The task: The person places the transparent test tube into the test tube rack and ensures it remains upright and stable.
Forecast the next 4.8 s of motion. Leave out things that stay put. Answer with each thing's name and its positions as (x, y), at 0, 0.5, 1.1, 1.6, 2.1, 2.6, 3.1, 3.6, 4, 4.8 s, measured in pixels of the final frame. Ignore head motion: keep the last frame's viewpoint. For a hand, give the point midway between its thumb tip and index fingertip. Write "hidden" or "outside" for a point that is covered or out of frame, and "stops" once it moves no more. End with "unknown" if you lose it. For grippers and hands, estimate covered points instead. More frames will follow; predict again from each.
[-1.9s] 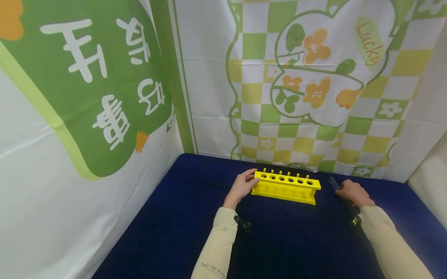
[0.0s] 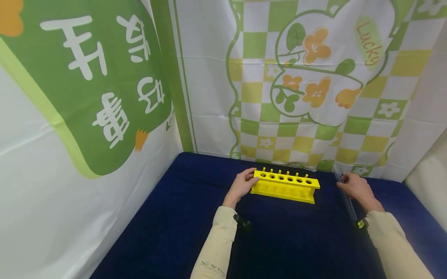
transparent test tube: (345, 193) (346, 192) (344, 192) (340, 189) (339, 188) (338, 188) (337, 182) (337, 179) (335, 175) (330, 168)
right hand: (332, 181) (334, 179) (331, 177) (330, 175) (329, 174) (328, 175) (327, 170) (326, 166) (325, 164) (321, 160)

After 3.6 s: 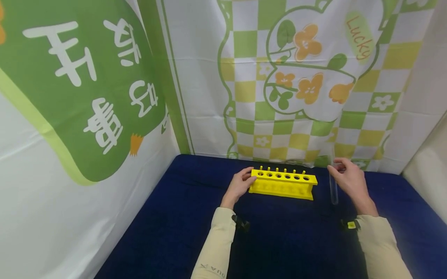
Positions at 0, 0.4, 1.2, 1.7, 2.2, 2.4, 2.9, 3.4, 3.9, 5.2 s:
transparent test tube: (333, 174) (331, 171) (325, 164) (325, 161) (324, 158) (324, 158) (323, 156) (319, 157) (316, 159) (310, 164)
right hand: (322, 163) (321, 160) (316, 156) (316, 155) (315, 155) (316, 154) (314, 154) (312, 155) (309, 156) (304, 159)

